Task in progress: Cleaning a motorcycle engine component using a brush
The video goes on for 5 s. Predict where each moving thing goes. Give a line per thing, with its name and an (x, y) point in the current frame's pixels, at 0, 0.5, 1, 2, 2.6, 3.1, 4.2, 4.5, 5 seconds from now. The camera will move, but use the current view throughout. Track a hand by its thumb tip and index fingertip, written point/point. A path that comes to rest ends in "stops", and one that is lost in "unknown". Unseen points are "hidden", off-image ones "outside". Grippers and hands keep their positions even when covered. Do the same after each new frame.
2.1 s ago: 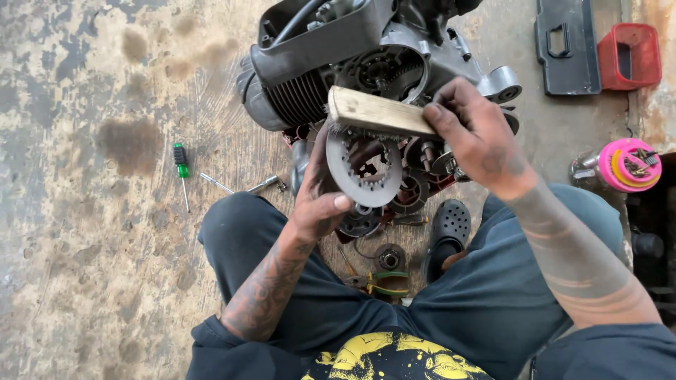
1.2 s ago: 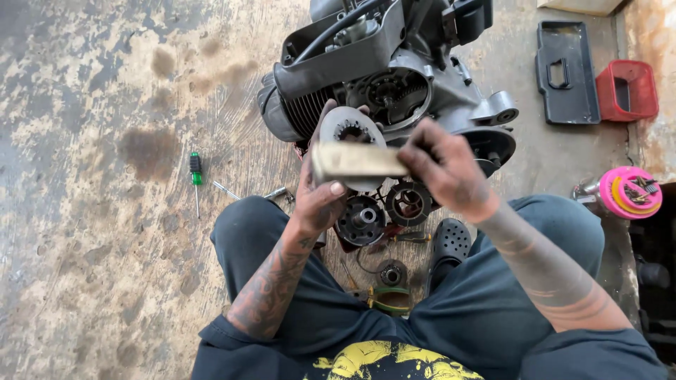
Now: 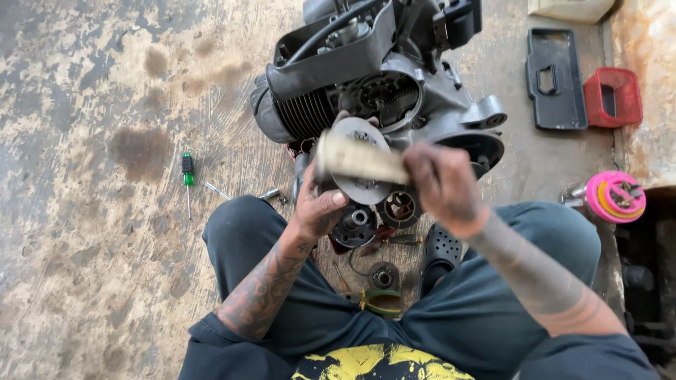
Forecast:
wooden-handled wire brush: (372, 163) (384, 143) (382, 152) (380, 146) (386, 139) (361, 191) (373, 170) (368, 182) (390, 143)
toothed steel clutch plate: (358, 160) (366, 174) (363, 156) (356, 160) (360, 172) (354, 165) (356, 169) (356, 165) (367, 170)
left hand: (347, 194)/(341, 134) (346, 198)/(344, 146) (343, 189)/(339, 143) (341, 197)/(337, 144) (346, 208)/(331, 138) (343, 210)/(338, 131) (351, 214)/(336, 131) (347, 213)/(337, 143) (357, 211)/(347, 137)
right hand: (414, 154)/(403, 177) (421, 141)/(420, 166) (418, 151)/(419, 174) (422, 149)/(414, 181) (422, 142)/(420, 170) (409, 174)/(400, 196) (414, 160)/(411, 184) (417, 164)/(407, 194) (427, 151)/(417, 178)

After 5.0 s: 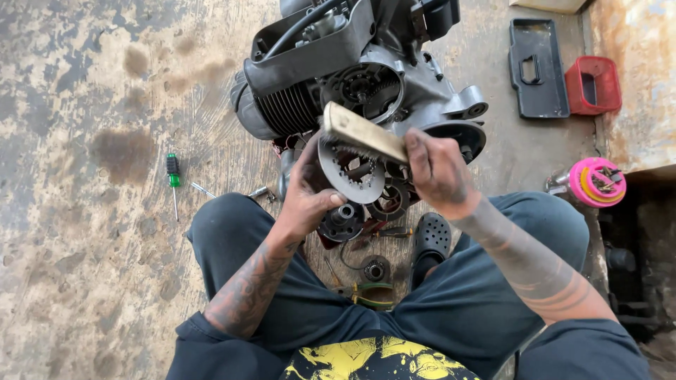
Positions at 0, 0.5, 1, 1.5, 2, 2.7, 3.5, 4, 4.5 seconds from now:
wooden-handled wire brush: (374, 137) (360, 190) (378, 149) (358, 181) (368, 156) (364, 162) (357, 161) (365, 169) (355, 170)
toothed steel clutch plate: (352, 165) (350, 165) (349, 173) (335, 159) (338, 168) (325, 159) (345, 177) (347, 171) (307, 139)
left hand: (342, 206)/(331, 133) (344, 215)/(339, 139) (335, 211)/(336, 131) (323, 204)/(328, 118) (333, 214)/(318, 130) (328, 212)/(304, 112) (353, 224)/(319, 127) (361, 218)/(324, 124) (337, 185)/(281, 102)
right hand: (411, 144)/(402, 171) (399, 168)/(392, 199) (414, 149)/(412, 179) (393, 165)/(395, 195) (402, 153)/(402, 182) (401, 156)/(397, 190) (395, 156)/(392, 191) (405, 161)/(392, 194) (398, 164)/(389, 195)

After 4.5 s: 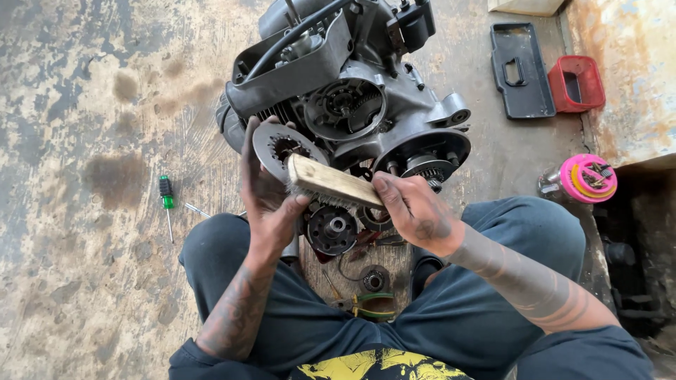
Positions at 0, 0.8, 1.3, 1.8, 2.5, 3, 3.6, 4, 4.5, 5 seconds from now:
wooden-handled wire brush: (342, 185) (350, 177) (357, 172) (357, 167) (362, 162) (365, 161) (362, 165) (356, 174) (338, 202) (332, 200)
toothed steel clutch plate: (290, 158) (311, 170) (316, 184) (320, 183) (357, 210) (335, 194) (349, 201) (338, 192) (333, 206) (329, 207)
left hand: (323, 202)/(262, 123) (301, 211)/(296, 136) (292, 217)/(297, 137) (303, 220)/(310, 162) (328, 234)/(344, 183) (317, 225)/(322, 177) (324, 220)/(335, 162) (321, 216)/(320, 155) (312, 209)/(306, 142) (252, 196)/(313, 155)
right hand: (384, 176)/(378, 206) (392, 163)/(388, 194) (396, 158)/(403, 190) (396, 158)/(407, 187) (400, 154)/(407, 183) (404, 153)/(411, 183) (400, 158)/(404, 190) (395, 164)/(397, 199) (376, 187)/(375, 208) (360, 185)/(372, 213)

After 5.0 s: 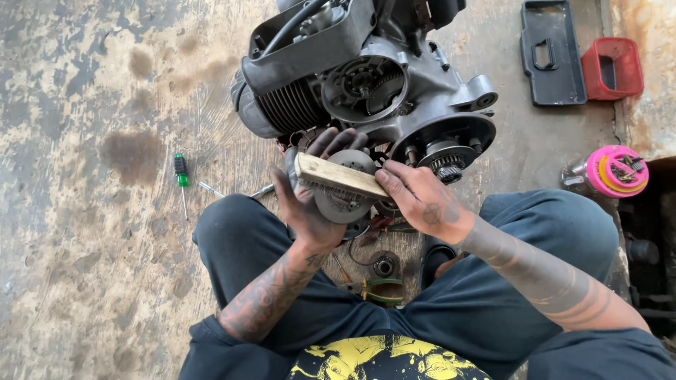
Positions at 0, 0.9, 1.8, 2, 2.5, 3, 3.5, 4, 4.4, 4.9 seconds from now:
wooden-handled wire brush: (349, 179) (337, 183) (309, 166) (308, 167) (304, 177) stops
toothed steel clutch plate: (345, 187) (323, 172) (292, 161) (287, 163) (299, 164) (295, 159) (269, 151) (272, 144) (272, 142) (299, 158)
left hand: (267, 172)/(330, 131) (252, 153)/(319, 118) (223, 147)/(277, 109) (204, 149)/(272, 109) (210, 160)/(281, 110) (210, 162)/(276, 113) (194, 159)/(251, 97) (201, 152)/(261, 105) (202, 152)/(259, 89) (228, 160)/(288, 105)
right hand: (379, 164)/(389, 194) (367, 204)/(371, 168) (363, 224)/(350, 174) (366, 223)/(348, 177) (355, 232)/(341, 187) (356, 230)/(341, 187) (354, 230)/(338, 188) (357, 224)/(342, 184) (356, 225)/(341, 185) (353, 227)/(340, 186)

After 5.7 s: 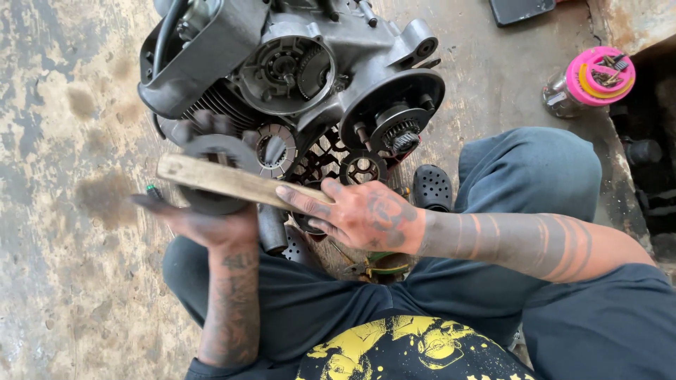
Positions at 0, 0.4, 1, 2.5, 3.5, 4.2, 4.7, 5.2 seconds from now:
wooden-handled wire brush: (243, 186) (244, 175) (243, 168) (243, 166) (250, 152) (245, 143) (248, 146) (244, 170)
toothed steel clutch plate: (219, 174) (234, 174) (227, 182) (204, 180) (222, 183) (211, 182) (218, 183) (248, 184)
left hand: (133, 201)/(186, 121) (138, 190)/(200, 122) (135, 194)/(199, 130) (107, 197)/(175, 123) (126, 199)/(189, 125) (121, 201)/(182, 144) (135, 194)/(188, 137) (161, 186)/(217, 131)
right hand: (311, 220)/(280, 187) (315, 212)/(282, 178) (312, 205)/(282, 172) (318, 204)/(285, 170) (329, 191)/(292, 159) (324, 178)/(289, 148) (326, 180)/(291, 150) (317, 201)/(283, 173)

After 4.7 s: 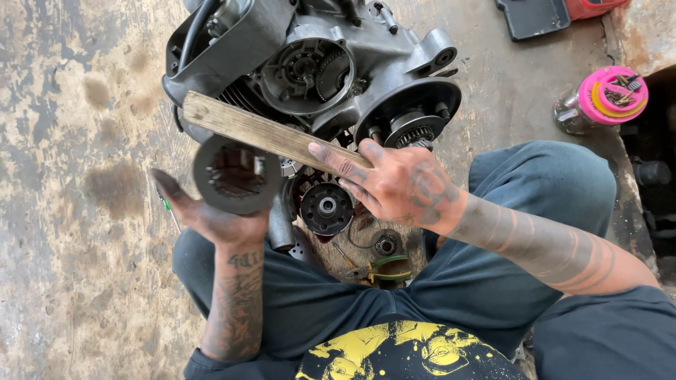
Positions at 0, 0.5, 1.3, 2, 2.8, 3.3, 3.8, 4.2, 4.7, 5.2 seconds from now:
wooden-handled wire brush: (272, 137) (266, 160) (264, 170) (268, 181) (266, 186) (270, 184) (272, 189) stops
toothed steel clutch plate: (238, 172) (268, 175) (273, 173) (241, 169) (255, 175) (254, 173) (242, 170) (231, 168) (248, 171) (273, 170)
left hand: (158, 177)/(211, 125) (184, 171)/(243, 120) (184, 166)/(252, 119) (156, 197)/(219, 124) (166, 192)/(226, 133) (155, 198)/(224, 130) (157, 196)/(225, 131) (154, 200)/(203, 130) (167, 197)/(220, 130) (177, 192)/(238, 129)
right hand: (345, 176)/(314, 143) (334, 196)/(304, 166) (332, 206)/(301, 173) (335, 220)/(306, 183) (332, 224)/(303, 187) (334, 227)/(307, 187) (334, 232)/(309, 193) (333, 237)/(307, 197) (333, 236)/(307, 198) (334, 229)/(306, 194)

